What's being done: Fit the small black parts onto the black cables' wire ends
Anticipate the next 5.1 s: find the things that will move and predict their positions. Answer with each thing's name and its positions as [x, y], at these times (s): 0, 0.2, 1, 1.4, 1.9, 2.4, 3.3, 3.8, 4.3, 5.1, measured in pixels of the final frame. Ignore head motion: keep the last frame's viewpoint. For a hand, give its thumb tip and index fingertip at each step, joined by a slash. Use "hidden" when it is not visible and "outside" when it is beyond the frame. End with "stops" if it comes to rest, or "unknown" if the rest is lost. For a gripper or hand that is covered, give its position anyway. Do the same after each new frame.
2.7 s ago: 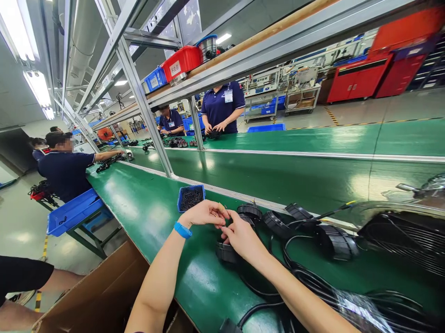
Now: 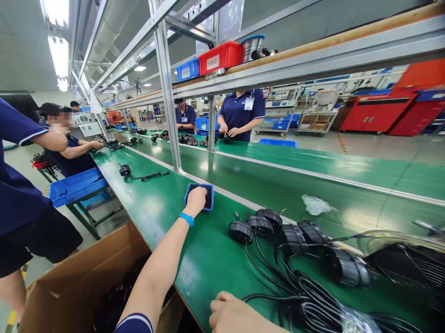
black round cap with cable: hidden hidden [240, 240] [239, 242] [237, 245] stops
left hand: [205, 192]/[208, 193] [204, 192]/[208, 192] [204, 191]/[205, 193] [204, 194]/[207, 193] [205, 193]/[207, 193] [205, 192]/[208, 192] [213, 224]/[209, 221] [212, 226]/[209, 224] [214, 229]/[211, 228] [210, 224]/[206, 215]
right hand: [213, 328]/outside [209, 311]/[218, 332] [231, 227]/[221, 224] [219, 234]/[215, 246] [225, 230]/[215, 231] [223, 231]/[217, 232] [223, 234]/[218, 235] stops

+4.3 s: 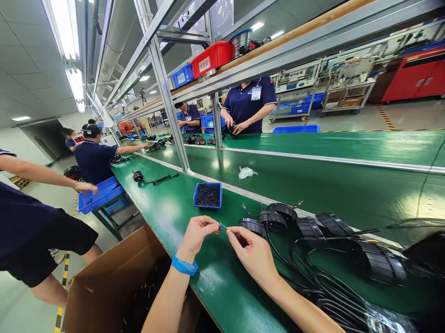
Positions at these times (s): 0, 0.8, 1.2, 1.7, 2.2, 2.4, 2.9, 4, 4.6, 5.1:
black round cap with cable: [243, 242] [245, 243] [245, 243] [245, 243] [247, 243] [244, 243] [243, 244] hidden hidden [248, 227]
left hand: [221, 227]/[218, 226] [216, 222]/[213, 213] [217, 222]/[213, 213] [220, 227]/[219, 218] [222, 229]/[221, 228] [217, 222]/[215, 218] [217, 221]/[214, 213] [219, 224]/[211, 213] [226, 230]/[221, 219] [220, 226]/[214, 213]
right hand: [229, 232]/[225, 233] [229, 231]/[226, 235] [228, 231]/[225, 235] [227, 234]/[226, 235] [228, 233]/[227, 234] [228, 232]/[226, 235] [227, 233]/[223, 235] [231, 238]/[224, 231] [227, 238]/[223, 219] outside

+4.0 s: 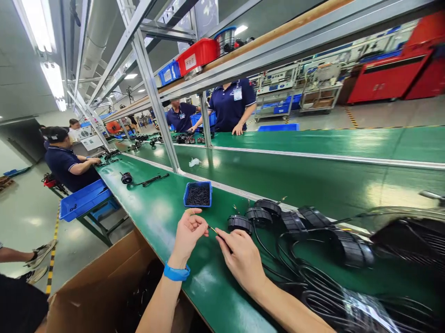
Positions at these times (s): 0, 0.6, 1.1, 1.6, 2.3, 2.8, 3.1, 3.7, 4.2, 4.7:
black round cap with cable: hidden hidden hidden hidden [255, 258] [258, 262] [272, 274] [256, 258] [248, 259] [261, 262]
left hand: [209, 224]/[201, 213] [216, 230]/[211, 219] [210, 226]/[204, 213] [241, 247]/[245, 228] unknown
right hand: [221, 237]/[214, 230] [218, 237]/[213, 218] outside outside [255, 240]/[243, 237] [251, 237]/[249, 239] [256, 230]/[253, 237] [254, 225]/[248, 234] [247, 231]/[246, 229] [248, 228]/[247, 230]

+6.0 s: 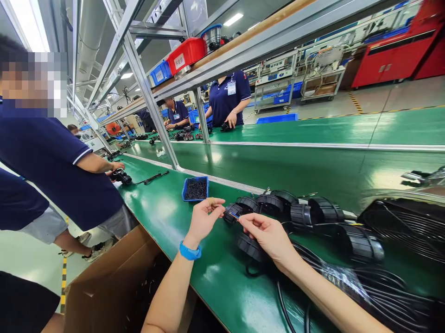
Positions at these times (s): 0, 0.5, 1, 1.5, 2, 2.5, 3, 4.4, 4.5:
left hand: [225, 208]/[224, 202] [226, 209]/[225, 203] [227, 211]/[226, 206] [233, 214]/[230, 213] [234, 213]/[230, 212] [226, 207]/[223, 206] [227, 207]/[223, 206] [234, 215]/[230, 226] [235, 217]/[231, 229]

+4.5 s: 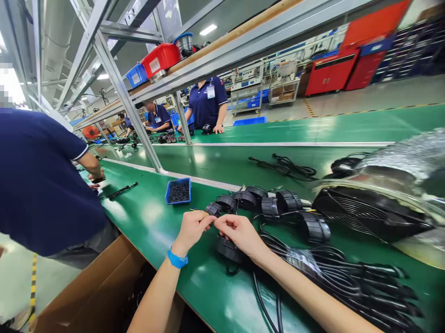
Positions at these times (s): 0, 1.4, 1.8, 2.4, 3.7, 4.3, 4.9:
black round cap with cable: [229, 250] [209, 224] stops
black round cap with cable: hidden hidden hidden hidden outside [209, 261] [202, 270]
left hand: [214, 215]/[211, 228] [205, 215]/[202, 207] [198, 212]/[197, 207] [193, 204]/[191, 206] [180, 189]/[181, 189] [184, 189]/[185, 186] [181, 186]/[184, 185]

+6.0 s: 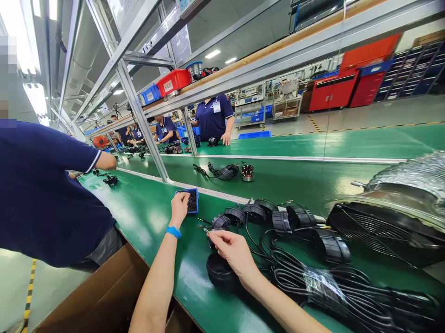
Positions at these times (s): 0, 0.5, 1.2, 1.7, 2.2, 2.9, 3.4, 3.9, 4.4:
black round cap with cable: [222, 271] [215, 273] [213, 274] [212, 272] [211, 273] [211, 275] [211, 274] [211, 278] [209, 278]
left hand: [188, 196]/[191, 195] [196, 233]/[193, 227] [198, 237]/[194, 227] [199, 244]/[198, 234] [199, 241]/[196, 235] [202, 243]/[197, 233] [203, 245]/[200, 236] [206, 243]/[202, 234] [195, 231]/[192, 230]
right hand: [208, 233]/[206, 239] [205, 236]/[205, 241] [203, 240]/[204, 242] [203, 242]/[203, 247] [203, 242]/[203, 246] [204, 239]/[206, 248] [205, 242]/[205, 252] [203, 237]/[208, 249] [203, 239]/[205, 245]

